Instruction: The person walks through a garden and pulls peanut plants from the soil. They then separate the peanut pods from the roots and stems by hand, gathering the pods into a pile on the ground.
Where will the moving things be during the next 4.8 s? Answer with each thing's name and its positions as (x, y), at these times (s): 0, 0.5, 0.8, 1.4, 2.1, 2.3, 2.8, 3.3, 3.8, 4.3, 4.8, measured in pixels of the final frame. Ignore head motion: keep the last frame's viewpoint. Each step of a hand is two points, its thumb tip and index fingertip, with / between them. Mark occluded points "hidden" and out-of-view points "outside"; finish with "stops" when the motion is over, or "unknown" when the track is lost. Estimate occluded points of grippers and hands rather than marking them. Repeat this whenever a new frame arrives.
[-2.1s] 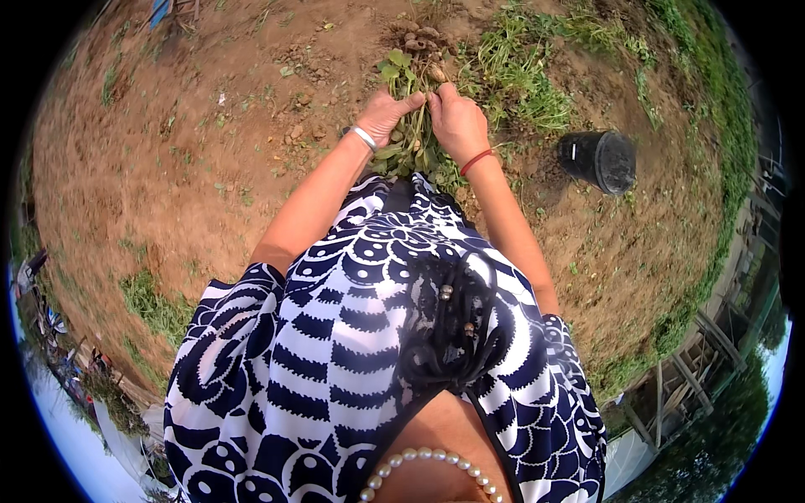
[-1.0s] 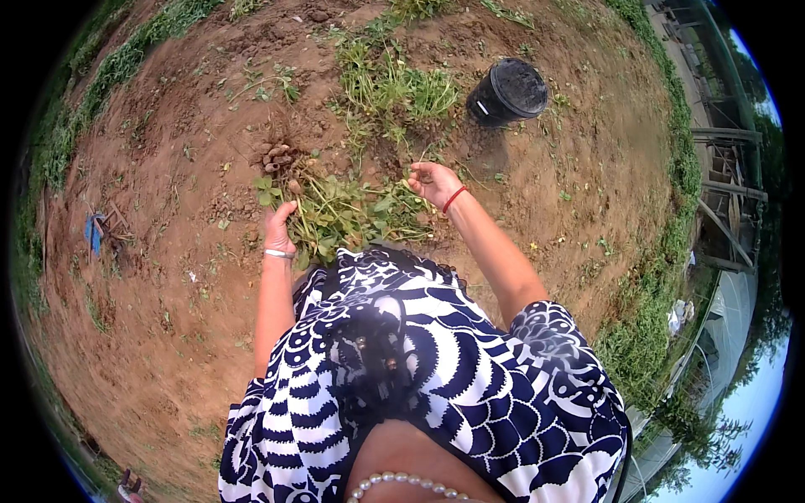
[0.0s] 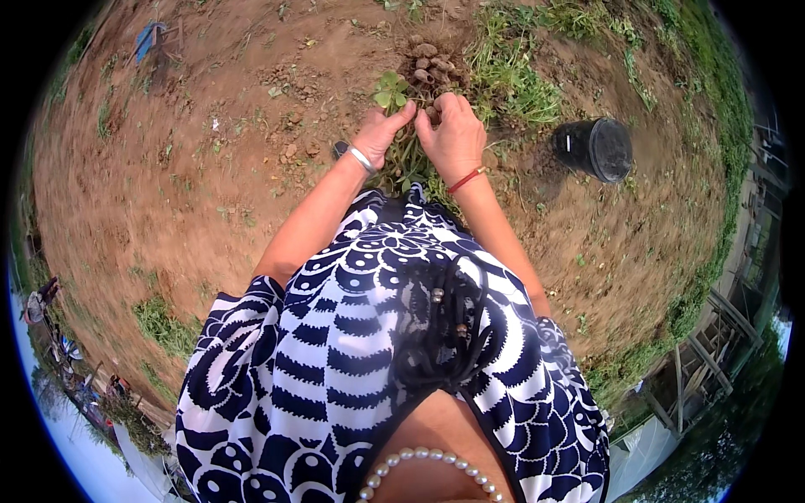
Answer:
uprooted leafy peanut plant with pods: (415, 119) (409, 126) (392, 118) (405, 128) (411, 133) (407, 133) (403, 134) (408, 129) (397, 132) (389, 137) (385, 143)
left hand: (415, 104)/(412, 96) (402, 98)/(404, 100) (370, 92)/(388, 98) (386, 112)/(383, 102) (397, 127)/(393, 110) (399, 135)/(395, 120) (396, 140)/(391, 119) (390, 131)/(383, 117) (385, 134)/(375, 125) (380, 151)/(374, 125) (359, 136)/(351, 116)
right hand: (423, 111)/(441, 109) (415, 119)/(420, 116) (426, 126)/(420, 121) (424, 90)/(437, 89) (447, 102)/(443, 93) (439, 101)/(444, 83) (436, 112)/(447, 104) (475, 96)/(455, 82) (435, 127)/(428, 109) (420, 93)/(426, 85) (459, 96)/(444, 72)

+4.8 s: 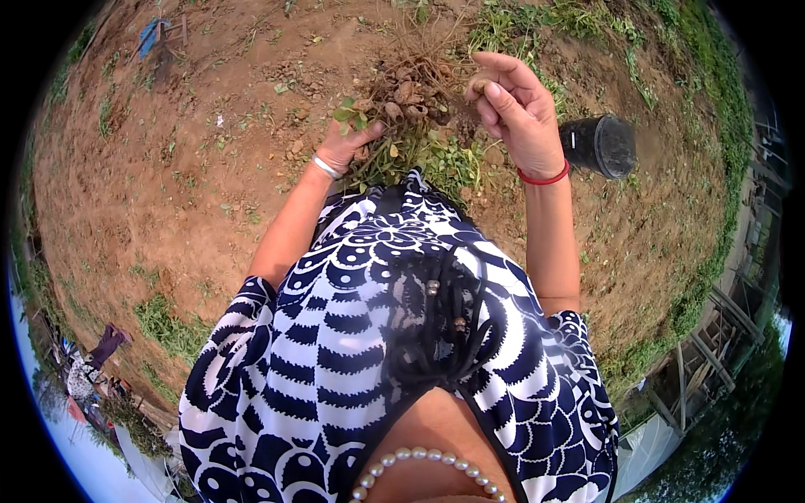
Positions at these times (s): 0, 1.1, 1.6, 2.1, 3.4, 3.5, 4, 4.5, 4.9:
uprooted leafy peanut plant with pods: (409, 131) (401, 113) (397, 124) (397, 119) (399, 101) (405, 102) (410, 109) (378, 114) (403, 109)
left hand: (384, 122)/(373, 103) (370, 97)/(389, 97) (371, 105)/(387, 101) (366, 100)/(388, 99) (366, 107)/(384, 112) (372, 108)/(383, 117) (373, 113)/(387, 113) (314, 108)/(334, 106) (335, 100)/(339, 106)
right hand: (493, 82)/(479, 59) (417, 73)/(423, 71) (398, 84)/(416, 74) (424, 74)/(416, 75) (381, 131)/(389, 126) (380, 135)/(384, 127) (370, 160)/(366, 145) (541, 143)/(527, 144) (645, 135)/(643, 131)

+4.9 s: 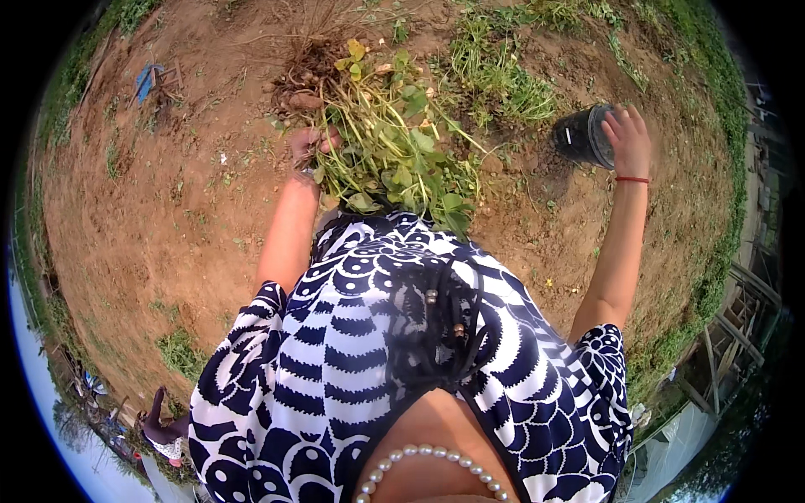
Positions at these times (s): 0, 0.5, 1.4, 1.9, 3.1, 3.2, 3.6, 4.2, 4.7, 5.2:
uprooted leafy peanut plant with pods: (375, 132) (382, 134) (358, 153) (354, 146) (371, 140) (374, 139) (390, 139) (385, 131) (364, 128) (400, 98)
left hand: (310, 133)/(315, 138) (328, 137)/(340, 136) (328, 137)/(342, 135) (315, 132)/(331, 128) (353, 119)/(370, 113) (354, 118)/(369, 113) (357, 122)/(368, 132) (339, 111)/(366, 111) (305, 113)/(335, 104) (349, 70)/(375, 71)
right hand: (625, 112)/(624, 109) (403, 87)/(401, 75) (517, 46)/(511, 40) (540, 151)/(534, 151) (394, 116)/(381, 104) (400, 114)/(389, 104) (422, 114)/(419, 105) (441, 79)/(440, 72) (486, 133)/(481, 129) (613, 134)/(609, 123)

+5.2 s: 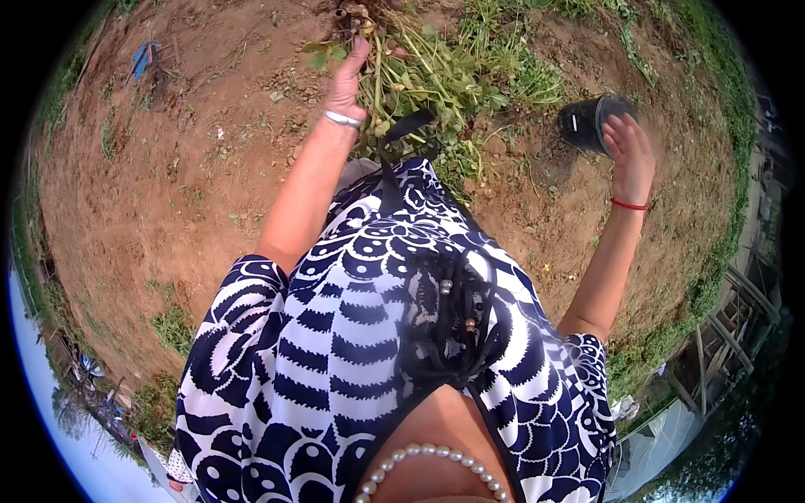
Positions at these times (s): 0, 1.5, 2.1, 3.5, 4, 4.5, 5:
uprooted leafy peanut plant with pods: (409, 73) (374, 63) (385, 75) (367, 78) (377, 89) (348, 97) (387, 105)
left hand: (356, 42)/(384, 44) (361, 60)/(348, 56) (347, 72)/(348, 73) (352, 74)/(379, 61) (344, 79)/(368, 68) (324, 88)/(358, 70) (325, 85)/(367, 76)
right hand: (628, 127)/(623, 116) (403, 76)/(399, 69) (372, 134)/(385, 134) (414, 95)/(401, 73) (441, 72)/(444, 29) (393, 131)/(378, 70) (419, 36)/outside

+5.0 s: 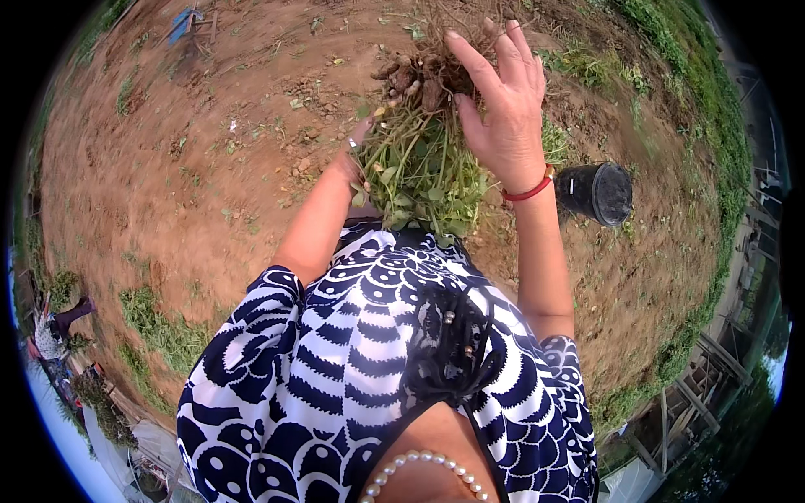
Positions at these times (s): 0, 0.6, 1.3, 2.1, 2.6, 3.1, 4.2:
uprooted leafy peanut plant with pods: (419, 141) (422, 165) (414, 174) (421, 169) (421, 171) (416, 168) (415, 166)
left hand: (369, 107)/(405, 108) (428, 127)/(413, 122) (420, 146)/(415, 135) (426, 148)/(429, 141) (424, 149)/(426, 141) (419, 143)/(420, 138) (412, 142)/(415, 138)
right hand: (480, 89)/(459, 44) (455, 101)/(471, 100) (468, 123)/(475, 103) (458, 136)/(464, 126) (463, 135)/(464, 131) (445, 133)/(453, 120) (436, 132)/(443, 121)

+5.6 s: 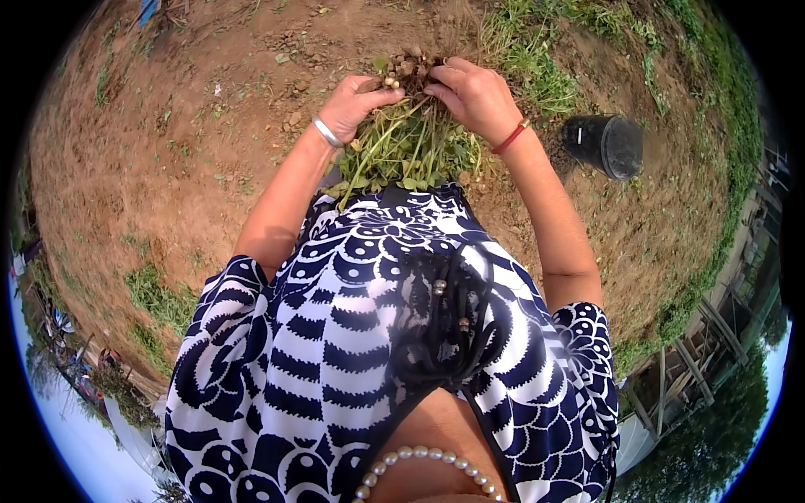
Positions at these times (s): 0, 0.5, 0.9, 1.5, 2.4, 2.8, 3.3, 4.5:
uprooted leafy peanut plant with pods: (405, 123) (399, 129) (402, 131) (405, 140) (406, 139) (407, 142) (408, 139) (413, 125)
left hand: (399, 93)/(402, 89) (399, 101)/(402, 97) (403, 107)/(407, 99) (413, 115)/(417, 103) (400, 111)/(405, 104) (390, 114)/(395, 108) (399, 111)/(402, 110) (399, 102)/(401, 97)
right hand: (435, 86)/(439, 80) (431, 89)/(437, 86) (440, 96)/(445, 92) (451, 119)/(464, 122) (448, 100)/(451, 97) (444, 99)/(448, 94) (443, 103)/(448, 100) (449, 89)/(454, 79)

